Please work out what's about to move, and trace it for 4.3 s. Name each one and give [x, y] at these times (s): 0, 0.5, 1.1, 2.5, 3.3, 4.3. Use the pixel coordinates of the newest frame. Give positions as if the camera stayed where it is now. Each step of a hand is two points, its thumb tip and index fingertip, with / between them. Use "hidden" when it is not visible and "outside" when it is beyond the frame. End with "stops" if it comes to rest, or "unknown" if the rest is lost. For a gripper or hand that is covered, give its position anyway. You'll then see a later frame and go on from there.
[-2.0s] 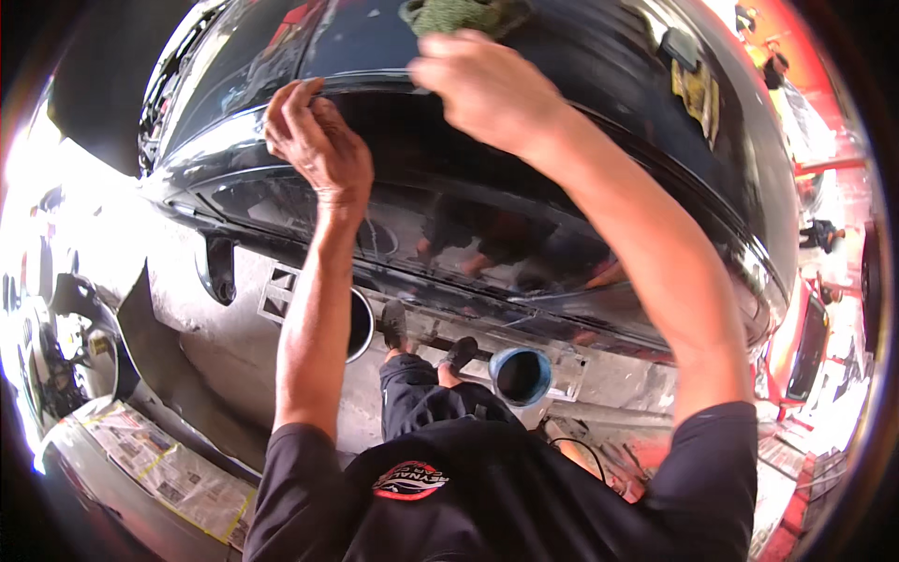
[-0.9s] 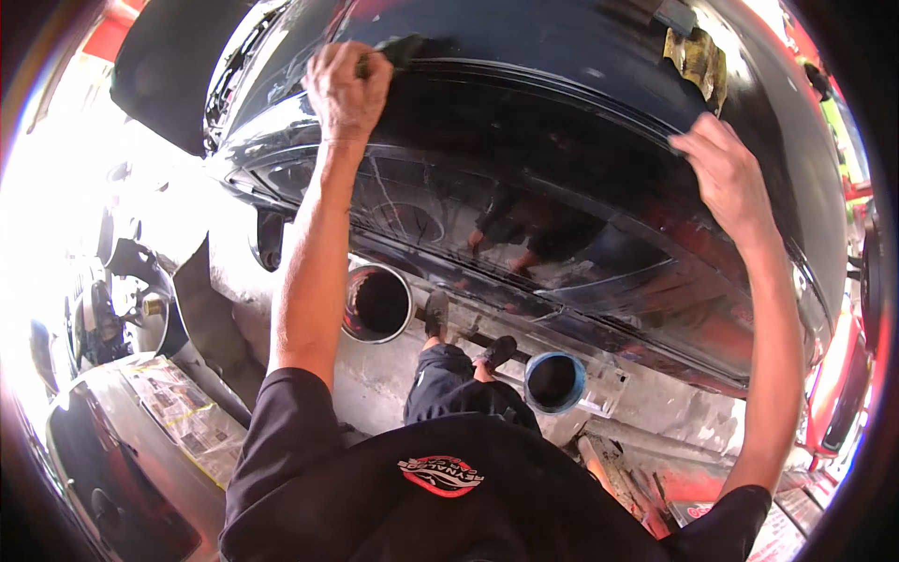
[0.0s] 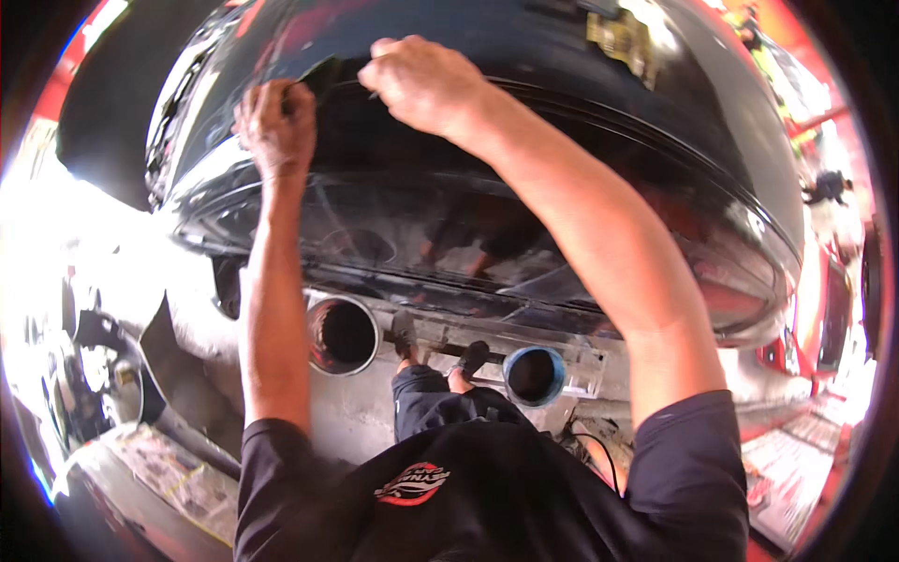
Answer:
folded dark sandpaper piece: hidden hidden [601, 116] [514, 83] [664, 141] [729, 172]
left hand: [300, 87]/[294, 84] [297, 91]/[292, 86] [293, 90]/[285, 88] [294, 91]/[286, 86] [462, 79]/[450, 86] [305, 96]/[306, 96]
right hand: [399, 85]/[400, 85] [515, 96]/[502, 92] [624, 122]/[617, 116] [542, 92]/[527, 83] [676, 145]/[669, 134] [724, 169]/[727, 164]

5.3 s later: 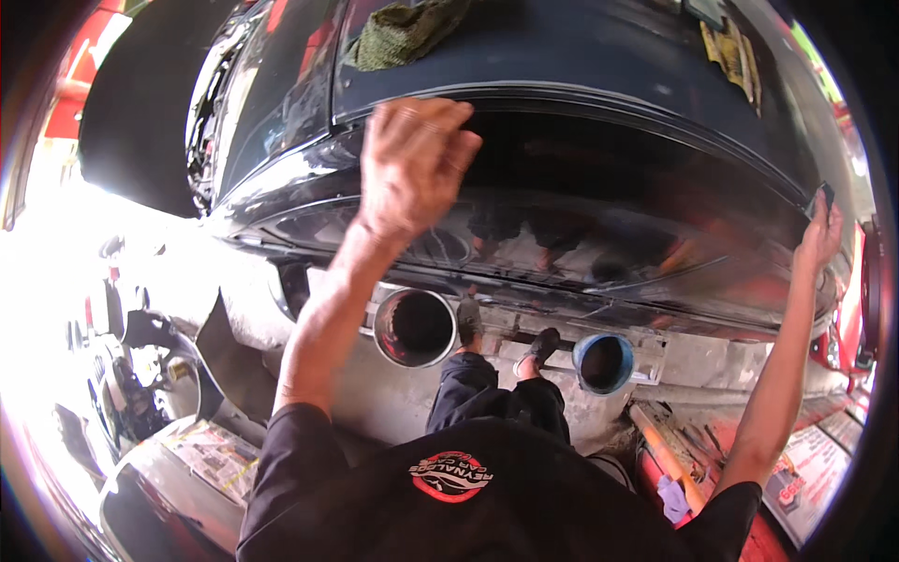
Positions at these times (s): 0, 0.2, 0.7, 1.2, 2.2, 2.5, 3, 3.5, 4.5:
folded dark sandpaper piece: [823, 200] [809, 216] [624, 224] [546, 245] [477, 235] [499, 232] [485, 239] [501, 252] [498, 245]
left hand: [471, 130]/[463, 104] [623, 176]/[619, 124] [629, 245]/[623, 215] [532, 249]/[524, 234] [500, 255]/[475, 214] [510, 243]/[500, 220] [486, 244]/[475, 221] [477, 244]/[473, 233] [501, 259]/[500, 231]
right hand: [820, 194]/[826, 192] [814, 212]/[818, 207] [627, 252]/[629, 216] [567, 261]/[581, 251] [511, 241]/[505, 236] [533, 247]/[525, 245] [515, 249]/[512, 240] [533, 248]/[519, 237] [505, 300]/[509, 244]

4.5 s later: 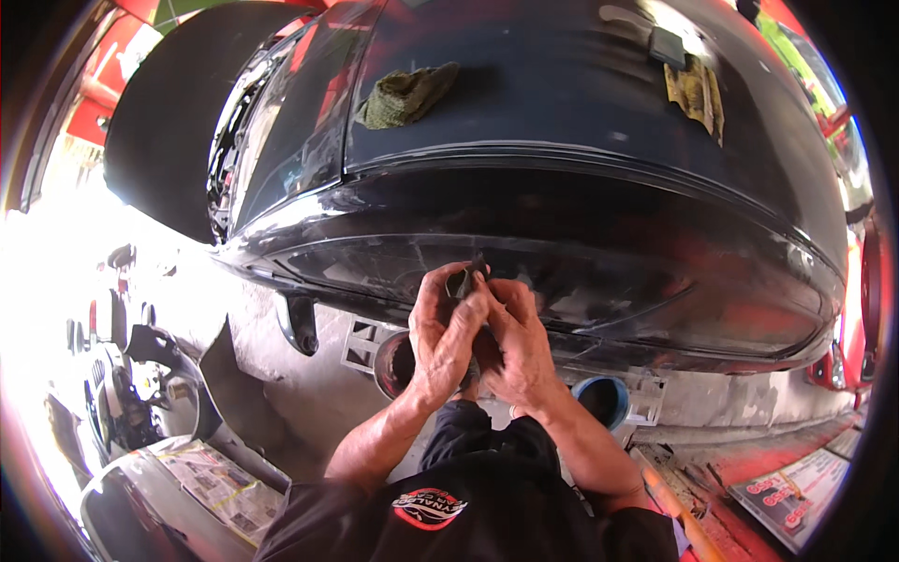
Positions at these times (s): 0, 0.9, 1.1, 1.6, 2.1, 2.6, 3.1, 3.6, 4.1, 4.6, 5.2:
folded dark sandpaper piece: [469, 281] [406, 191] [412, 198] [412, 195] [413, 192] [414, 189] [450, 186] [546, 189] [522, 168] [554, 149] [631, 157]
left hand: [470, 292]/[472, 270] [383, 207]/[408, 167] [384, 211]/[413, 176] [512, 219]/[525, 187] [428, 213]/[450, 184] [407, 199]/[423, 177] [439, 199]/[463, 179] [521, 196]/[539, 181] [512, 170]/[530, 156] [569, 155]/[574, 142] [642, 162]/[650, 155]
right hand: [478, 330]/[476, 279] [709, 209]/[710, 189] [714, 215]/[715, 197] [722, 217]/[720, 196] [722, 210]/[719, 192] [718, 205]/[716, 188] [714, 201]/[712, 184] [700, 194]/[698, 177] [769, 209]/[771, 192] [771, 216]/[773, 201] [777, 216]/[778, 208]

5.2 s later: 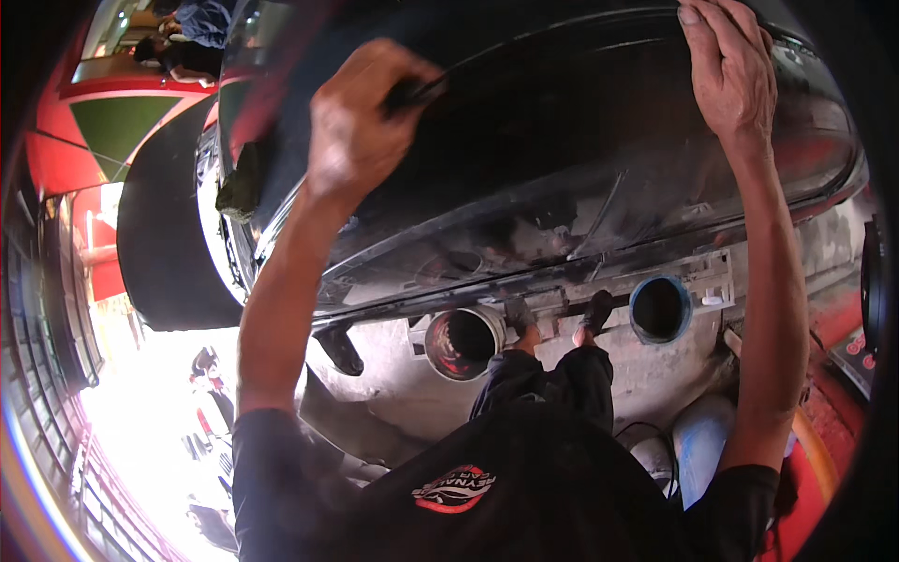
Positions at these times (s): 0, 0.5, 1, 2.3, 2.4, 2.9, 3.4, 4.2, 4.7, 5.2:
folded dark sandpaper piece: [412, 94] [500, 36] [591, 7] [699, 2] [739, 12] [755, 17] [737, 14] [651, 13] [752, 30] hidden
left hand: [436, 85]/[432, 73] [513, 42]/[509, 30] [580, 13]/[581, 2] [697, 2]/outside [736, 8]/outside [746, 12]/[744, 7] [736, 17]/[730, 6] [667, 17]/[674, 9] [725, 22]/[741, 24] [734, 36]/[748, 37]
right hand: [695, 14]/[693, 2] [699, 17]/[700, 7] [714, 32]/[710, 9] [790, 62]/[789, 44] [787, 60]/[785, 42] [788, 63]/[790, 47] [788, 66]/[790, 50] [785, 59]/[782, 40] [791, 61]/[782, 38] [789, 67]/[781, 43]

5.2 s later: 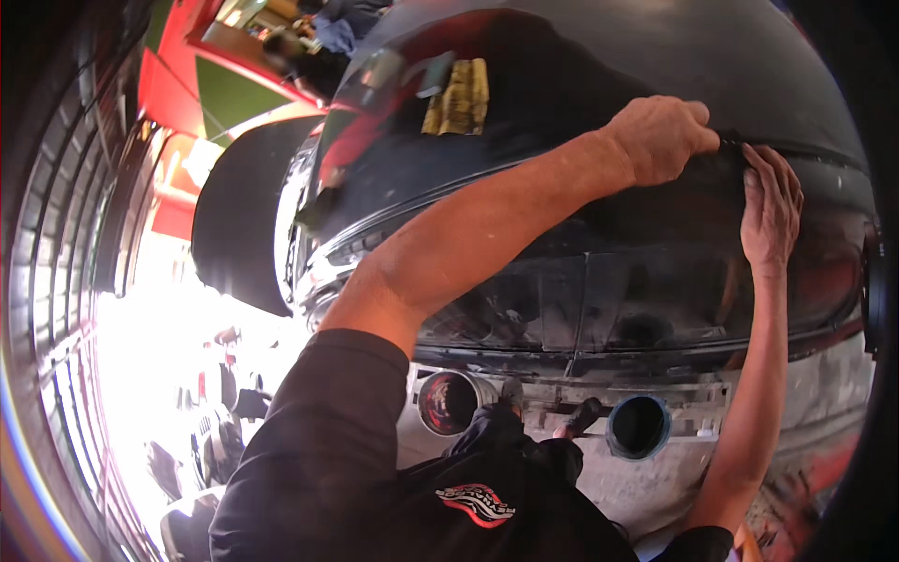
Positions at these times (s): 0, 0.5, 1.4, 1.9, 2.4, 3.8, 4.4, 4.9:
left hand: [670, 151]/[689, 148] [650, 151]/[673, 151] [630, 165]/[642, 159] [599, 176]/[610, 169] [648, 166]/[649, 162] [640, 176]/[646, 166] [670, 173]/[667, 163] [698, 162]/[694, 160]

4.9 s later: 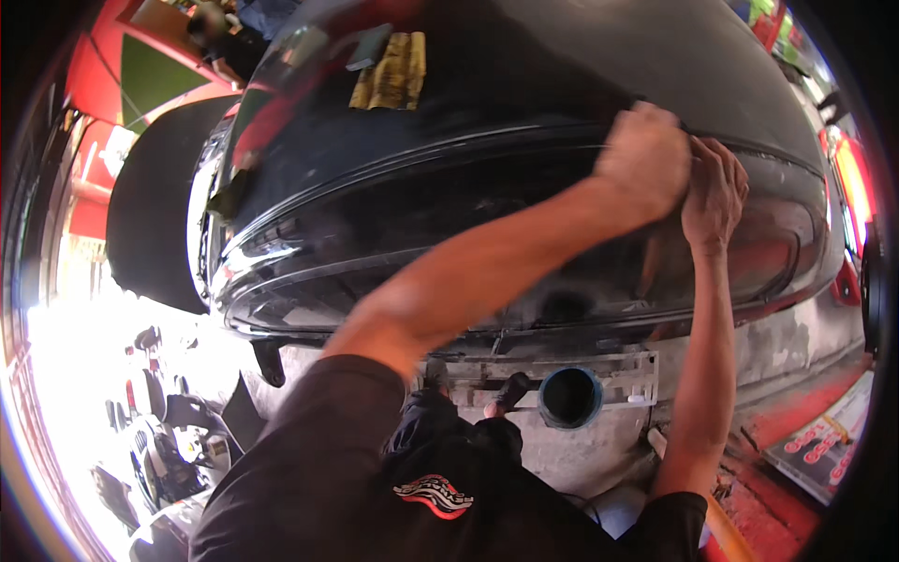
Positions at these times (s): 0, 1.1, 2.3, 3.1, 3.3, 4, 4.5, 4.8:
folded dark sandpaper piece: hidden hidden hidden [338, 209] [355, 202] [471, 164] [574, 323] [574, 326]
left hand: [660, 161]/[655, 158] [671, 168]/[667, 165] [534, 175]/[537, 164] [328, 218]/[340, 200] [349, 220]/[356, 201] [458, 180]/[468, 150] [568, 324]/[585, 299] [559, 356]/[573, 306]
right hand: [704, 162]/[701, 140] [711, 172]/[709, 151] [728, 169]/[727, 150] [691, 162]/[692, 137] [690, 164]/[692, 139] [669, 170]/[679, 147] [582, 308]/[596, 275] [591, 310]/[601, 275]

